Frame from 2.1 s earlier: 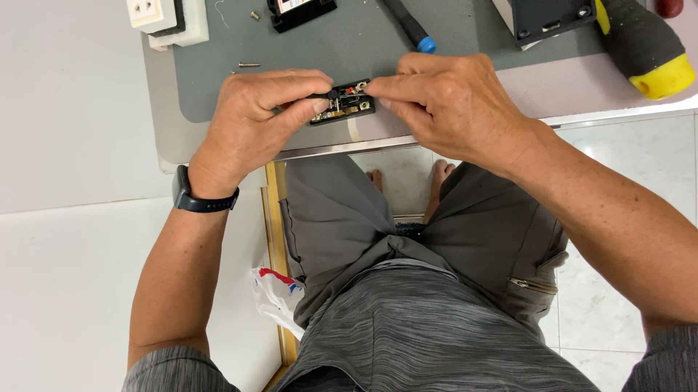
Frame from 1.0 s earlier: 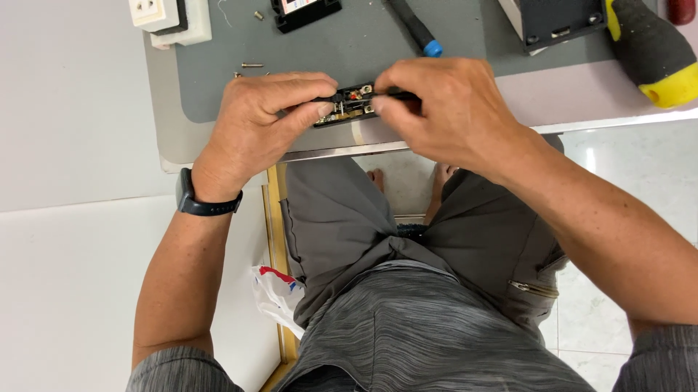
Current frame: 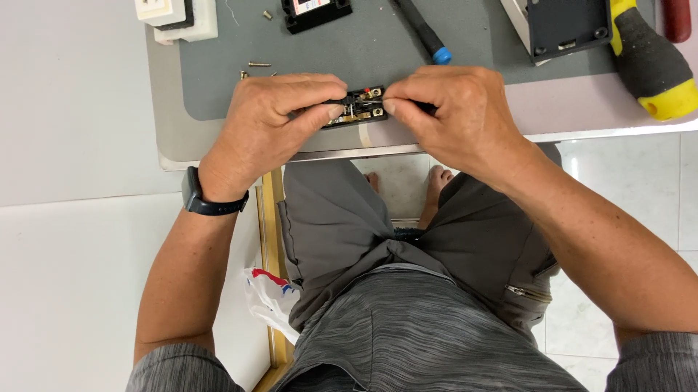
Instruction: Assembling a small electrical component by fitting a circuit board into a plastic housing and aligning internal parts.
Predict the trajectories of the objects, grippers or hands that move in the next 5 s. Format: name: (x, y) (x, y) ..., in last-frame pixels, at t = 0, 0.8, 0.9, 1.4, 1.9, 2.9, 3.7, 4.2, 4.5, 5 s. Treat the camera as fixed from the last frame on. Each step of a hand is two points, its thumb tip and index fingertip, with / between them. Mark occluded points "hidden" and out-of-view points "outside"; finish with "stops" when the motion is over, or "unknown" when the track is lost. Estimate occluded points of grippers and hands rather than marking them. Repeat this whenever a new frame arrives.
left hand: (336, 105)/(345, 99) (339, 103)/(347, 99) (338, 103)/(346, 99) (336, 103)/(345, 96) (339, 101)/(345, 102) (337, 107)/(346, 99) (329, 125)/(347, 74) (334, 138)/(346, 65) (322, 134)/(328, 43) (290, 36)/outside
right hand: (389, 94)/(384, 100) (388, 94)/(388, 111) (391, 96)/(393, 114) (396, 97)/(395, 117) (395, 98)/(394, 117) (394, 97)/(390, 117) stops

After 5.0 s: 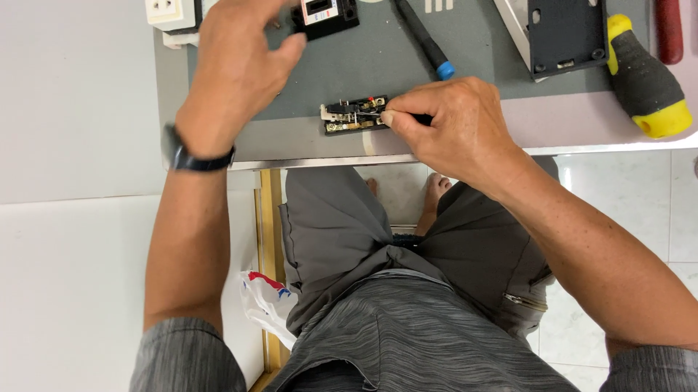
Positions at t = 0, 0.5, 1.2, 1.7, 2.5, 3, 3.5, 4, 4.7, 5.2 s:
black breaker cover with white label: (325, 13) (325, 13) (325, 13) (330, 47) (338, 103) (333, 100) (322, 90) (340, 104) stops
left hand: (298, 45)/(299, 8) (314, 123)/(330, 115) (290, 86)/(306, 81) unknown

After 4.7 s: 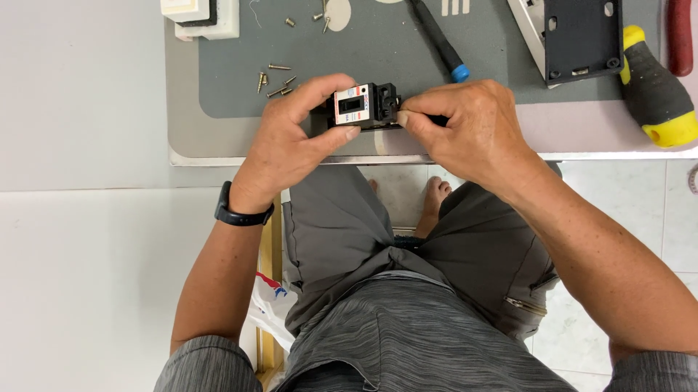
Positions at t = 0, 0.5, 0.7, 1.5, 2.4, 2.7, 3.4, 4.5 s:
black breaker base with brass mechanism: (373, 125) (373, 125) (373, 125) (387, 126) (419, 113) (419, 115) (410, 107) (422, 112)
black breaker cover with white label: (362, 105) (360, 107) (363, 108) (373, 107) (392, 107) (389, 104) (391, 103) (380, 109)
small black screwdriver: (434, 119) (433, 120) (434, 120) (436, 118) (448, 101) (429, 79) hidden (468, 129)
left hand: (352, 128)/(355, 90) (354, 131)/(352, 94) (356, 132)/(356, 96) (338, 121)/(322, 115) (397, 135)/(373, 92) (384, 133)/(364, 107) (357, 116)/(363, 105) (385, 118)/(390, 104)
right hand: (406, 107)/(406, 124) (408, 109)/(406, 126) (408, 108)/(406, 125) (410, 114)/(411, 126) (463, 100)/(451, 91) (464, 87)/(462, 105) (392, 126)/(399, 84) (462, 110)/(470, 114)

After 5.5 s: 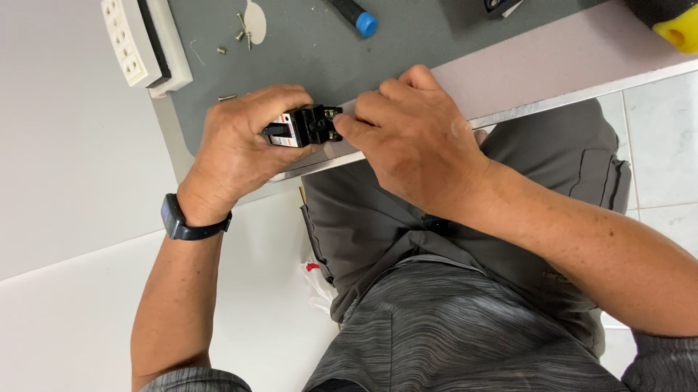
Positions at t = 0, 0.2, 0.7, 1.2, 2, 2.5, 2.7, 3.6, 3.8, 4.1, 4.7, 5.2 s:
black breaker base with brass mechanism: (329, 125) (328, 126) (325, 125) (311, 122) (280, 127) (269, 128) (264, 125) (302, 112) (304, 113) stops
black breaker cover with white label: (297, 127) (296, 128) (297, 125) (291, 110) (191, 94) (211, 96) stops
small black screwdriver: hidden hidden (367, 78) hidden hidden hidden (320, 96) (308, 119) (305, 125) (305, 125) hidden hidden
left hand: (321, 141)/(309, 110) (322, 134)/(306, 118) (318, 143)/(309, 108) (309, 137)/(286, 120) (222, 102)/(200, 114) (237, 106)/(189, 68) (262, 131)/(219, 82) (317, 129)/(299, 103) stops
right hand: (361, 108)/(345, 120) (368, 109)/(341, 119) (389, 71)/(364, 81) (324, 136)/(312, 77) (324, 126)/(306, 83) (320, 124)/(302, 83) (317, 98)/(300, 76) (295, 77)/(322, 93) (283, 77)/(309, 95) (268, 99)/(286, 123) (296, 95)/(302, 110) (294, 94)/(291, 107)

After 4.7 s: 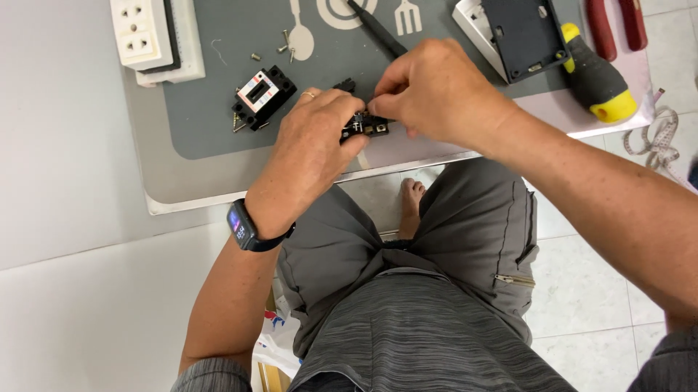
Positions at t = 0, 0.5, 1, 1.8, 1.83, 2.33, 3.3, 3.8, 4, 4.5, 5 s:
black breaker base with brass mechanism: (364, 125) (362, 124) (364, 123) (359, 124) (359, 124) (359, 124) (359, 124) (363, 123) (359, 126) (352, 126) (350, 129)
small black screwdriver: hidden hidden hidden (446, 88) (447, 87) (454, 89) (478, 94) stops
small black plastic insert: (345, 86) (345, 86) hidden hidden hidden (402, 98) (441, 118) (398, 116) (384, 120) (371, 121) (367, 122)
left hand: (363, 141)/(358, 119) (365, 139)/(358, 118) (364, 144)/(367, 83) (339, 80)/(347, 74) (335, 75)/(343, 77) (402, 95)/(414, 56) (355, 130)/(353, 95) (351, 121)/(358, 115) (350, 121)/(353, 118) (345, 125)/(350, 120) (344, 128)/(352, 119)
right hand: (376, 105)/(377, 118) (374, 104)/(368, 114) (393, 110)/(389, 87) (457, 96)/(458, 86) (456, 97)/(459, 85) (401, 121)/(418, 75) (433, 129)/(448, 102) (391, 125)/(401, 101) (375, 129)/(382, 106) (364, 129)/(370, 108) (361, 125)/(367, 114)

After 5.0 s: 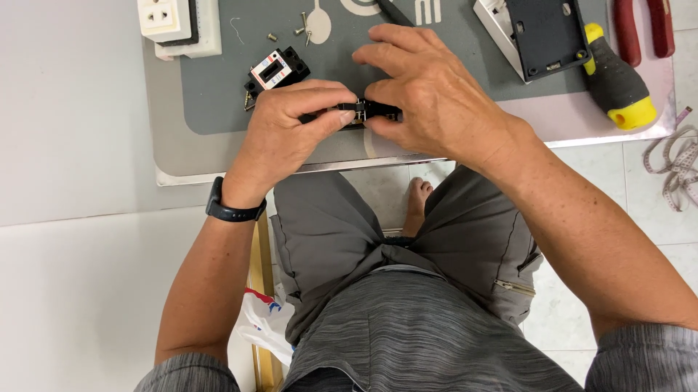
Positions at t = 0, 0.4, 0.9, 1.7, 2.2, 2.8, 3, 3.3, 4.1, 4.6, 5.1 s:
black breaker base with brass mechanism: (356, 114) (360, 113) (357, 112) (354, 115) (362, 113) (371, 109) stops
left hand: (349, 112)/(358, 104) (352, 111)/(355, 113) (351, 111)/(359, 102) (350, 108)/(356, 113) (357, 104)/(354, 114) (360, 104)/(357, 112) (355, 108)/(361, 106) (356, 106)/(360, 111) (356, 102)/(362, 113) (351, 97)/(361, 107) (350, 104)/(361, 114)
right hand: (367, 111)/(374, 100) (366, 119)/(371, 94) (365, 112)/(375, 97) (369, 103)/(366, 97) (370, 123)/(371, 94) (455, 146)/(465, 126) (522, 242)/(534, 242) unknown

